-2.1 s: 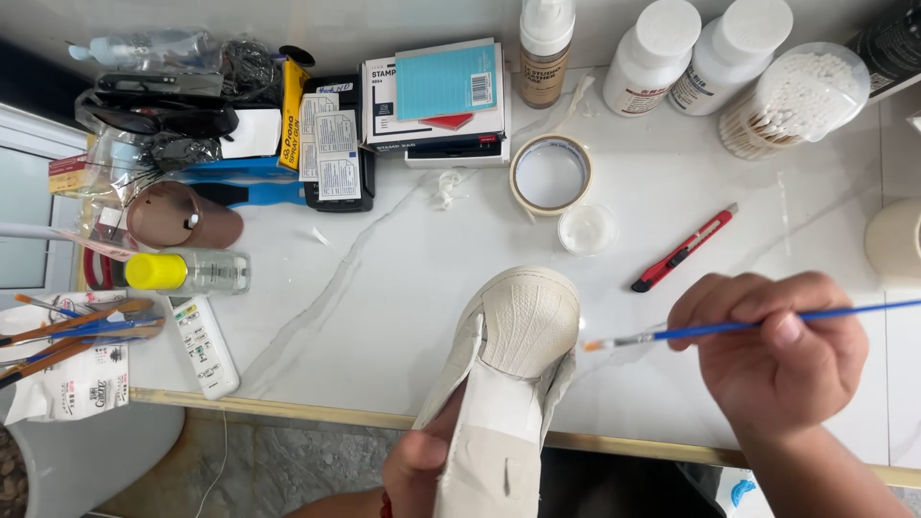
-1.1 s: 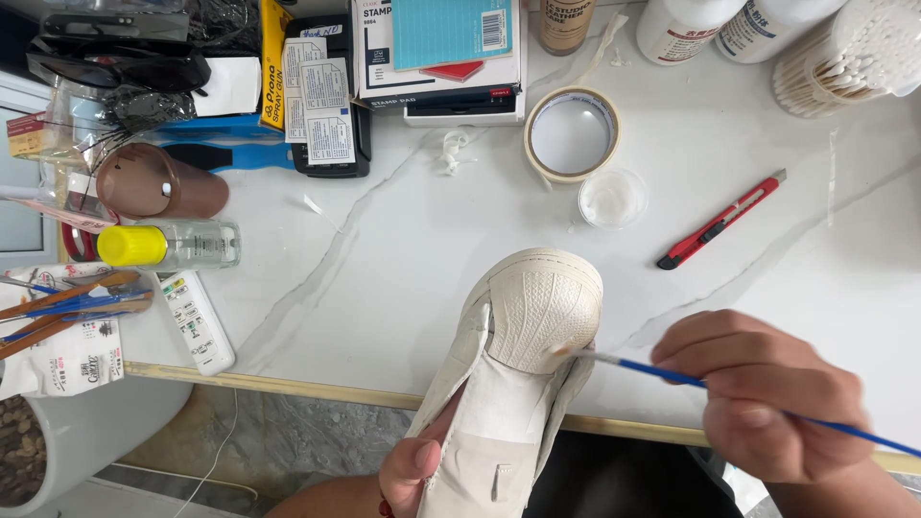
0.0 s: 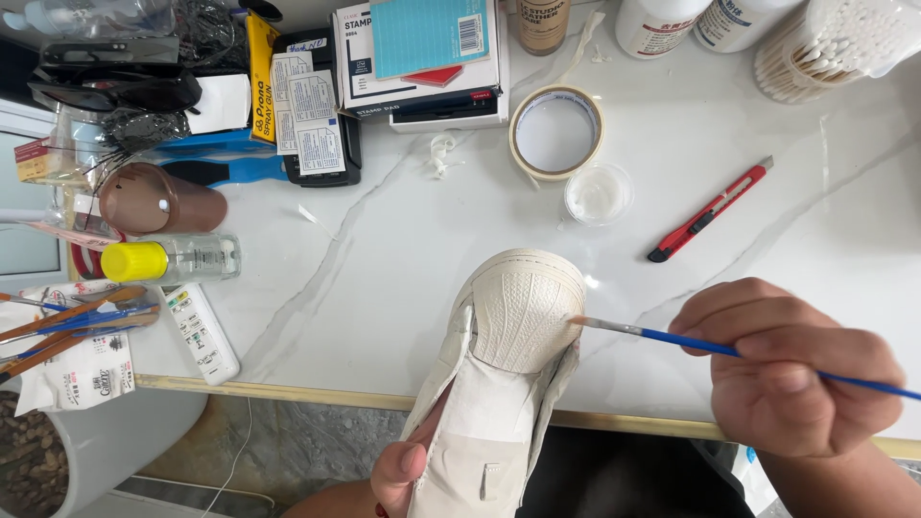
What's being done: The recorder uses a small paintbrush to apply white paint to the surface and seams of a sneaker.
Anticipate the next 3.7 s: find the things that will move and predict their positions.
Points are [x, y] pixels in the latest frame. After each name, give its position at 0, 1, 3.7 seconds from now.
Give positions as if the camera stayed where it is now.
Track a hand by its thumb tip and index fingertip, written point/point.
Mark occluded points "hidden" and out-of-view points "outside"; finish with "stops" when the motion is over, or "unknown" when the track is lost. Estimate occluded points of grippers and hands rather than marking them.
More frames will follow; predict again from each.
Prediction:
small blue paintbrush: [751, 355] [806, 322] [771, 433]
left hand: [414, 446]/[492, 366] [430, 457]/[491, 372] [439, 482]/[496, 372]
right hand: [787, 364]/[772, 353] [814, 318]/[780, 311] [806, 434]/[761, 413]

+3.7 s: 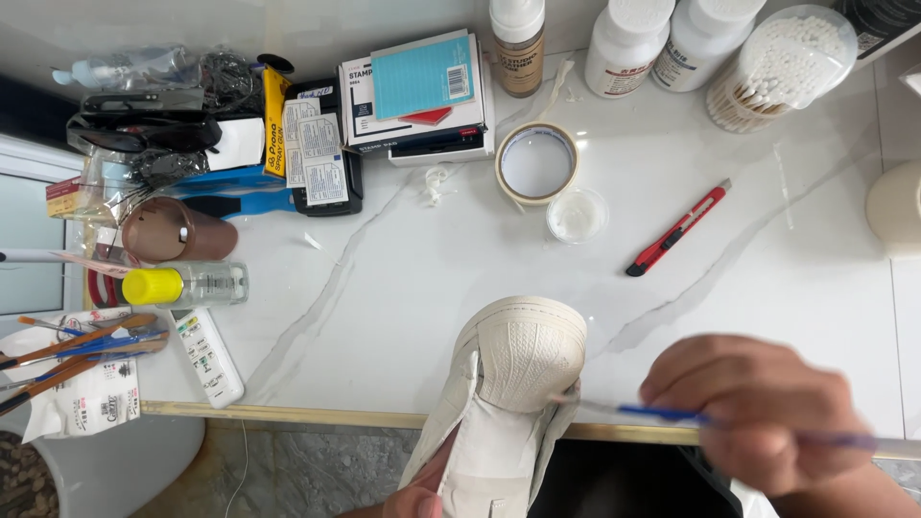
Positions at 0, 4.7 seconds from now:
small blue paintbrush: [727, 422] [739, 386]
right hand: [752, 418]/[721, 406] [796, 386]/[759, 368]

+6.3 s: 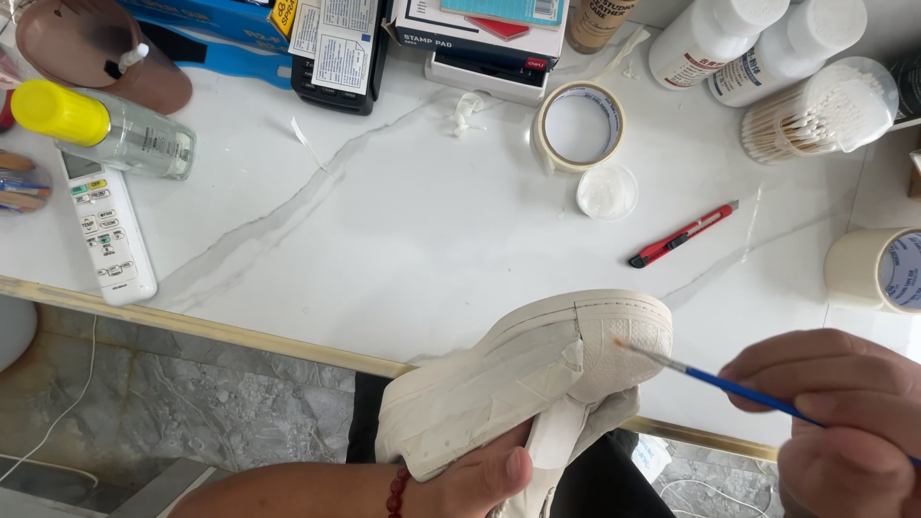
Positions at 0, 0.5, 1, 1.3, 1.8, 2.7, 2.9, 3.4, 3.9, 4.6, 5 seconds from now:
white sneaker: [521, 397] [523, 412] [525, 417] [531, 421] [549, 428] [567, 388] [570, 377] [565, 365] [564, 350] [555, 345] [554, 344]
small blue paintbrush: [770, 401] [799, 347] [820, 252] [828, 246] [844, 238] [783, 217] [775, 220] [803, 213] [714, 212] [724, 207] [827, 282]
left hand: [521, 460]/[558, 357] [529, 496]/[564, 375] [530, 507]/[554, 386] [538, 509]/[558, 379] [543, 401]/[591, 356] [588, 306]/[572, 280] [598, 329]/[582, 305] [544, 327]/[566, 307] [552, 326]/[575, 299] [537, 330]/[567, 299] [517, 325]/[564, 308]
right hand: [862, 433]/[816, 392] [854, 313]/[816, 324] [808, 242]/[774, 268] [827, 231]/[788, 261] [898, 207]/[852, 249] [792, 201]/[775, 210] [776, 203]/[762, 216] [805, 197]/[786, 211] [695, 201]/[705, 207] [721, 194]/[709, 206] [848, 264]/[813, 287]

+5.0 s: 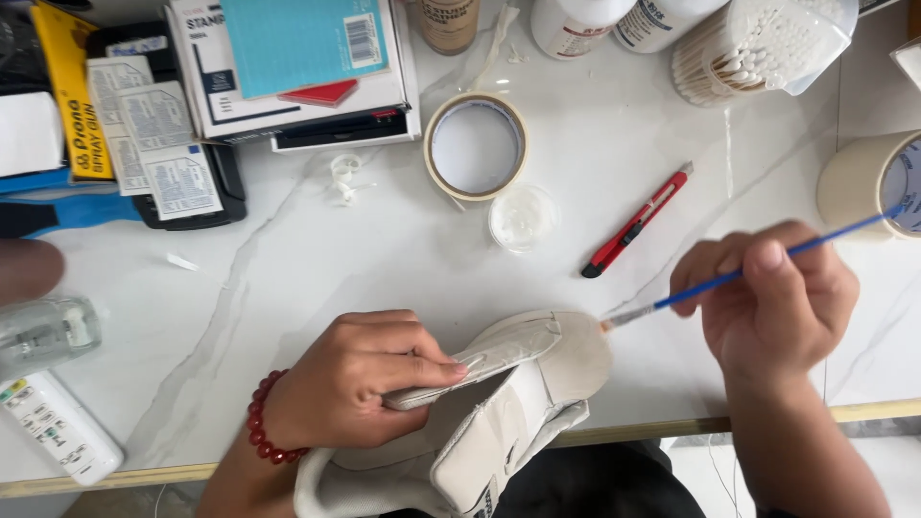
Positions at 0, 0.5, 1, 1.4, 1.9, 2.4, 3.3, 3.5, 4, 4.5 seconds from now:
white sneaker: [460, 417] [474, 413] [472, 410] [471, 411] [473, 412] [472, 418] [480, 423] [480, 423] [473, 402] [472, 400]
small blue paintbrush: [751, 268] [702, 311] [717, 293] [715, 289] [700, 281] [756, 387] [719, 439] [728, 448] [719, 423] [733, 384]
left hand: [423, 401]/[461, 377] [428, 395]/[451, 374] [433, 395]/[454, 372] [435, 401]/[453, 375] [436, 400]/[453, 376] [432, 391]/[451, 367] [440, 385]/[456, 364] [440, 385]/[456, 363] [431, 367]/[447, 348] [438, 363]/[442, 342]
right hand: [771, 243]/[738, 274] [706, 296]/[686, 311] [722, 274]/[697, 294] [718, 267]/[694, 293] [701, 262]/[680, 295] [784, 377]/[749, 379] [736, 435]/[715, 424] [747, 446]/[724, 430] [742, 425]/[717, 409] [750, 382]/[730, 370]

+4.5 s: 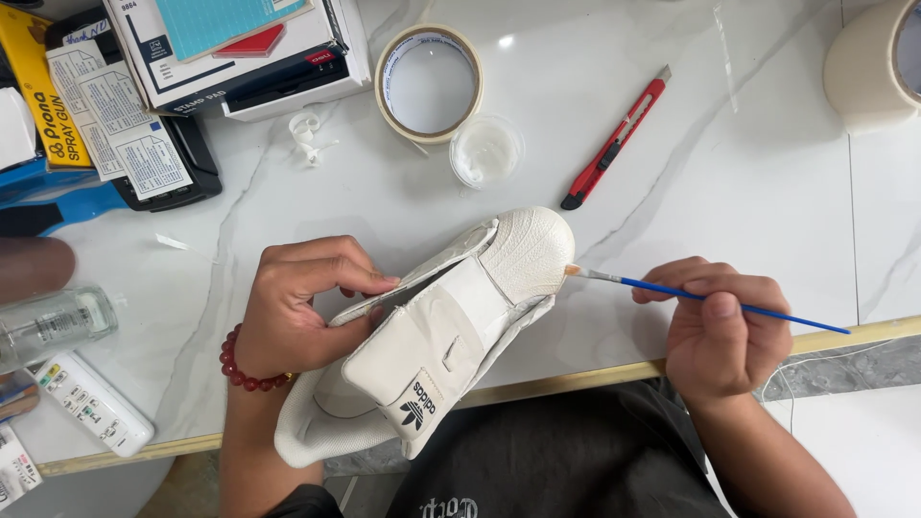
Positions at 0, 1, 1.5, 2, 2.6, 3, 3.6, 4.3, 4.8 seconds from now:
small blue paintbrush: [707, 299] [678, 300] [689, 310] [673, 326] [670, 312] [682, 302] [699, 300] [703, 293] [733, 273]
right hand: [724, 295]/[702, 285] [702, 293]/[678, 287] [698, 300]/[678, 296] [689, 320]/[673, 310] [682, 303]/[664, 298] [697, 290]/[673, 293] [712, 290]/[688, 290] [706, 281]/[686, 283] [739, 262]/[712, 262]

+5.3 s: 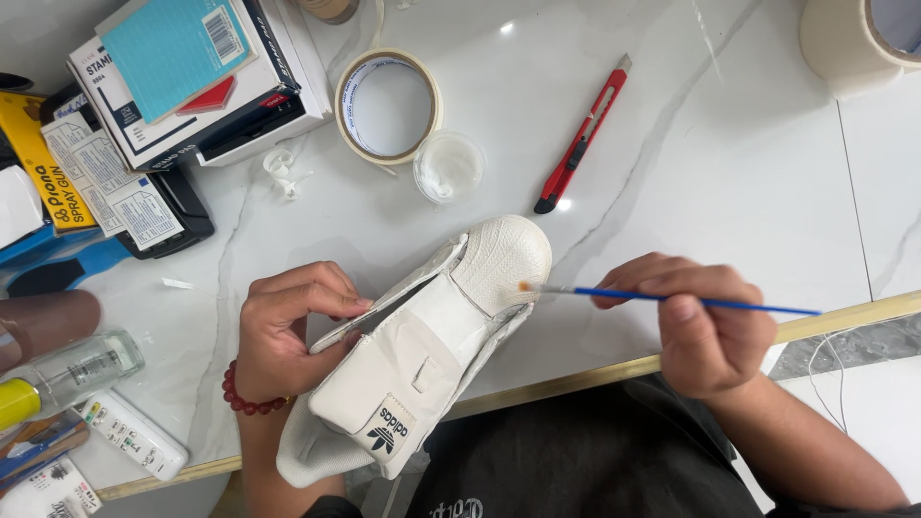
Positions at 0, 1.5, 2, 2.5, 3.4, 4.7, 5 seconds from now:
small blue paintbrush: [669, 299] [659, 310] [661, 308] [656, 306] [683, 303] [671, 227] [673, 226]
right hand: [681, 290]/[657, 283] [662, 296]/[642, 293] [667, 293]/[646, 292] [674, 294]/[651, 292] [694, 291]/[670, 290] [692, 208]/[667, 228] [691, 204]/[664, 221]

